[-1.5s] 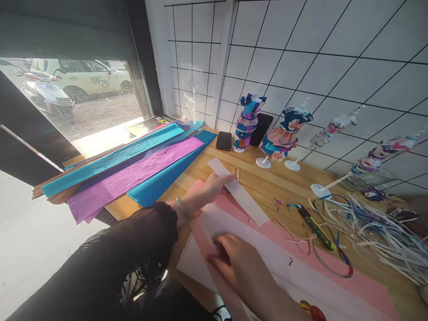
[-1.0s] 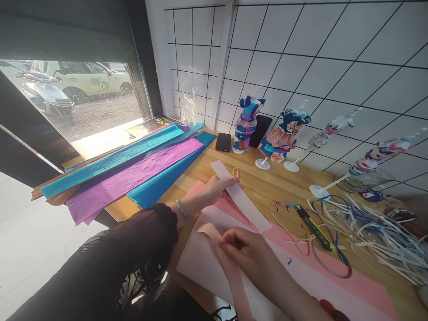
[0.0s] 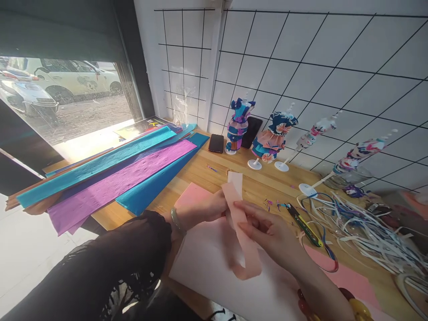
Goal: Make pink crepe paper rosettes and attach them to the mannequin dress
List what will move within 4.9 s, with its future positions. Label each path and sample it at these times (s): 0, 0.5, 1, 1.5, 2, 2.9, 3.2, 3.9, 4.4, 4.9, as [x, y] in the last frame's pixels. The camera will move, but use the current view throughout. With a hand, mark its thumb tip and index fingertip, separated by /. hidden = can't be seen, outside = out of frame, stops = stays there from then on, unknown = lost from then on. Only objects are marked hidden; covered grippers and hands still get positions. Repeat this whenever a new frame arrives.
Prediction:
pink crepe paper strip: [246, 239] [242, 235] [239, 232] [228, 232] [228, 240] [250, 228] [256, 230] [265, 231] [268, 233] [269, 233]
white crepe paper strip: [235, 192] [235, 182] [238, 181] [237, 186] [251, 205] [262, 215] [265, 216] [262, 222] [263, 224] [264, 226]
left hand: [244, 207]/[240, 208] [239, 190]/[251, 193] [242, 190]/[253, 190] [242, 188]/[253, 194] [259, 212]/[264, 234] [255, 213]/[262, 232] [257, 216]/[261, 237] [262, 225]/[267, 247] [263, 231]/[264, 250] [265, 235]/[263, 253]
right hand: [243, 221]/[234, 204] [239, 216]/[236, 199] [239, 215]/[237, 197] [249, 212]/[240, 204] [255, 208]/[252, 209] [287, 194]/[286, 194] [292, 193]/[290, 193] [303, 193]/[303, 190] [305, 193]/[305, 190] [304, 192]/[306, 188]

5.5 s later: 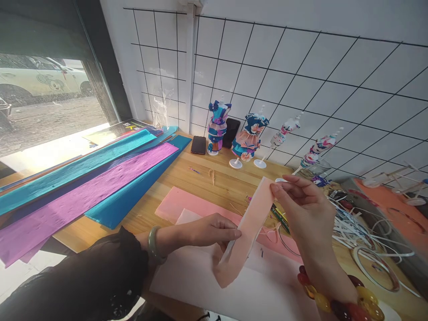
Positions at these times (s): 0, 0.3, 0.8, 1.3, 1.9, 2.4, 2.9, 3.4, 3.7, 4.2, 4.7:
pink crepe paper strip: [246, 230] [245, 231] [246, 230] [249, 227] [249, 226] [250, 227] [252, 225] [257, 222] [257, 224] [266, 226] [263, 227]
white crepe paper strip: [244, 226] [248, 232] [248, 233] [251, 230] [252, 228] [252, 228] [251, 223] [256, 221] [256, 222] [265, 226] [261, 226]
left hand: [243, 233]/[242, 250] [245, 239]/[243, 250] [244, 251]/[243, 251] [243, 254]/[239, 251] [243, 255]/[238, 250] [241, 258]/[235, 253] [240, 254]/[226, 247] [238, 251]/[228, 247] [240, 250]/[231, 249] [274, 229]/[271, 217] [293, 194]/[287, 201]
right hand: [275, 187]/[283, 177] [274, 188]/[280, 178] [276, 186]/[283, 177] [280, 182]/[287, 176] [281, 182]/[288, 176] [285, 182]/[293, 174] [287, 182]/[294, 173] [293, 180]/[298, 170] [299, 180]/[302, 170] [312, 181]/[308, 169] [302, 180]/[299, 171]

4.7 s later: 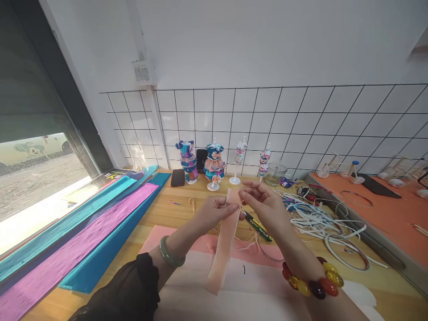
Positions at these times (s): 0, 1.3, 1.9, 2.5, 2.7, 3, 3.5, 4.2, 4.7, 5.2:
pink crepe paper strip: [225, 241] [220, 241] [219, 240] [222, 235] [227, 228] [233, 224] [234, 227] [233, 229] stops
white crepe paper strip: [224, 240] [218, 241] [218, 239] [220, 234] [227, 227] [233, 223] [233, 227] [232, 228] [230, 229] [230, 232]
left hand: [239, 205]/[243, 211] [235, 205]/[241, 210] [238, 207]/[242, 212] [243, 222]/[245, 224] [244, 225]/[247, 229] [247, 233]/[247, 236] [247, 232]/[248, 232] [241, 217]/[241, 223] [241, 216]/[244, 220] [244, 221]/[243, 222]
right hand: [241, 192]/[243, 184] [235, 198]/[237, 187] [234, 198]/[236, 188] [243, 191]/[245, 181] [247, 189]/[250, 179] [253, 186]/[256, 176] [249, 188]/[252, 178] [249, 189]/[251, 178] [246, 190]/[249, 179] [245, 191]/[248, 179]

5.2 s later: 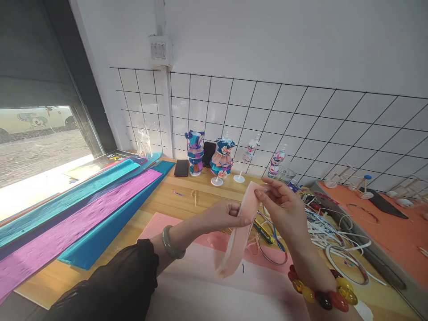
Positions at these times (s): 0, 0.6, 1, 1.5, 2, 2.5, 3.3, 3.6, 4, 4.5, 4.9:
pink crepe paper strip: [241, 231] [243, 236] [245, 236] [245, 236] [234, 208] [232, 205] [225, 208] [223, 199] [220, 193] [226, 204] [226, 205]
white crepe paper strip: [237, 230] [239, 235] [245, 236] [245, 236] [234, 208] [233, 205] [226, 208] [223, 199] [220, 193] [224, 204] [228, 205]
small black thread snips: hidden hidden hidden [261, 229] [252, 219] [255, 214] [254, 205] [254, 201] [255, 199] [249, 203] [249, 204]
left hand: [255, 222]/[251, 222] [253, 216]/[249, 208] [256, 218]/[243, 199] [254, 224]/[257, 210] [238, 204]/[239, 189] [235, 203]/[236, 184] [234, 197]/[233, 182] [230, 190]/[229, 177] [229, 186]/[228, 175] [236, 192]/[234, 180] [235, 194]/[235, 180]
right hand: [258, 191]/[261, 180] [255, 193]/[258, 181] [259, 191]/[262, 179] [258, 191]/[261, 179] [260, 223]/[257, 220] [257, 221]/[262, 225] unknown

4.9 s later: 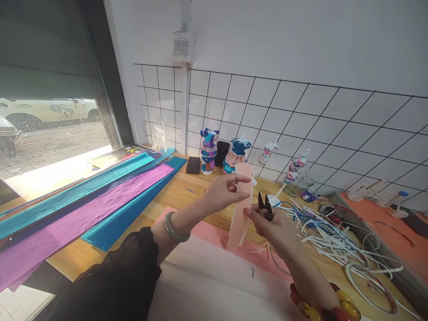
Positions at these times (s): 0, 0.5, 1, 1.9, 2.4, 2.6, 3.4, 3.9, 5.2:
pink crepe paper strip: [241, 207] [238, 199] [239, 199] [241, 200] [242, 195] [242, 197] [240, 208] [240, 223] [240, 228]
white crepe paper strip: [242, 207] [238, 199] [239, 199] [241, 200] [242, 195] [242, 197] [238, 208] [239, 223] [239, 228]
small black thread snips: [265, 208] [269, 206] [268, 203] [270, 203] [270, 202] [268, 202] [263, 222] [257, 222] [247, 222]
left hand: [251, 196]/[251, 182] [247, 189]/[247, 175] [248, 190]/[249, 176] [249, 192]/[250, 178] [248, 192]/[251, 178] [248, 192]/[251, 178] [249, 198]/[251, 179] [253, 209]/[255, 189] [252, 214]/[255, 197]
right hand: [245, 210]/[250, 213] [246, 207]/[247, 204] [244, 206]/[246, 209] [245, 207]/[247, 211] [245, 207]/[249, 199] [245, 208]/[247, 201] [263, 211]/[256, 231] [262, 224]/[260, 237] [250, 224]/[264, 239]

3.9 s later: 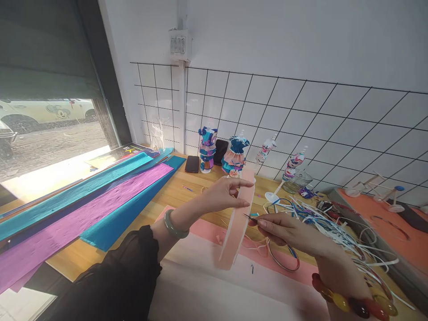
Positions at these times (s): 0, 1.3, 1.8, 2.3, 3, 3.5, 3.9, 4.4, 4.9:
pink crepe paper strip: [239, 220] [239, 226] [238, 227] [232, 247] stops
white crepe paper strip: [238, 220] [238, 226] [230, 231] [223, 246] stops
small black thread snips: [255, 218] [246, 219] stops
small pink paper rosette: hidden hidden hidden hidden [228, 192] [227, 191] [226, 192] [223, 192] [230, 169]
left hand: [251, 206]/[253, 187] [250, 211]/[254, 195] [248, 211]/[251, 195] [235, 192]/[234, 180] [202, 212]/[208, 199] [202, 209]/[209, 196] [204, 207]/[207, 196] [207, 202]/[209, 191] [227, 153]/[226, 151]
right hand: [261, 221]/[259, 234] [249, 221]/[262, 236] [244, 221]/[261, 233] unknown

